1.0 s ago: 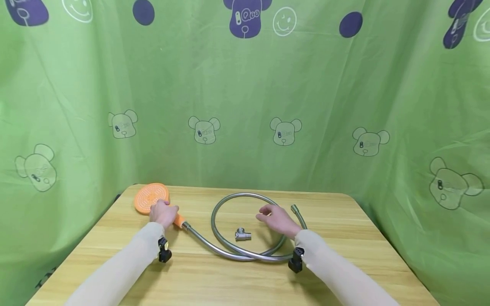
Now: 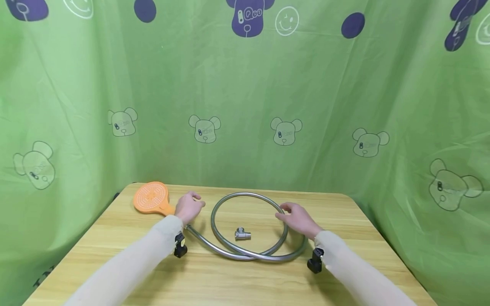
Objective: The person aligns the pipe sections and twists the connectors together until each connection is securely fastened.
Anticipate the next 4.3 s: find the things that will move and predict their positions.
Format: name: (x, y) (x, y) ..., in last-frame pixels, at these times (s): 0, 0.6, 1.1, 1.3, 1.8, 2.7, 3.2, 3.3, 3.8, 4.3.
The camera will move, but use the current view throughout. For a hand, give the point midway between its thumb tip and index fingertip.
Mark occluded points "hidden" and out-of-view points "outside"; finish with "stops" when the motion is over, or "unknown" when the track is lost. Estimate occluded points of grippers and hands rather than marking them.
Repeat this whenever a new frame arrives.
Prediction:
left hand: (215, 199) (222, 205) (223, 208) (224, 210) (226, 211) (231, 214) (232, 215) (233, 215) (236, 217) (238, 218)
right hand: (289, 209) (299, 212) (305, 215) (308, 216) (309, 219) (309, 219) (310, 219) (310, 219) (310, 217) (310, 214)

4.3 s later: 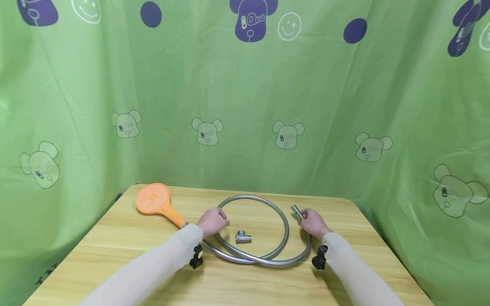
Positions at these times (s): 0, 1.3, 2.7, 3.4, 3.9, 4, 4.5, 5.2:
small metal angle valve: (243, 237) (243, 237) (244, 238) (243, 229) (242, 221) (242, 219) (244, 213) (244, 212)
left hand: (239, 221) (248, 228) (255, 238) (255, 231) (253, 224) (254, 223) (255, 217) (254, 212)
right hand: (311, 218) (308, 209) (301, 209) (297, 210) (291, 208) (290, 208) (283, 209) (274, 212)

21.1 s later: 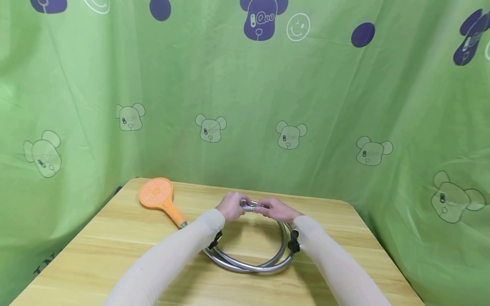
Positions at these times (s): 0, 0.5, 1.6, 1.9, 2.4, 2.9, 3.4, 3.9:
small metal angle valve: (246, 207) (246, 207) (247, 205) (248, 203) (256, 198) (267, 200) (274, 203) (278, 205)
left hand: (259, 208) (259, 208) (259, 206) (261, 203) (260, 201) (255, 201) (252, 202) (250, 203)
right hand: (268, 211) (266, 211) (267, 210) (269, 210) (277, 209) (285, 211) (291, 213) (295, 217)

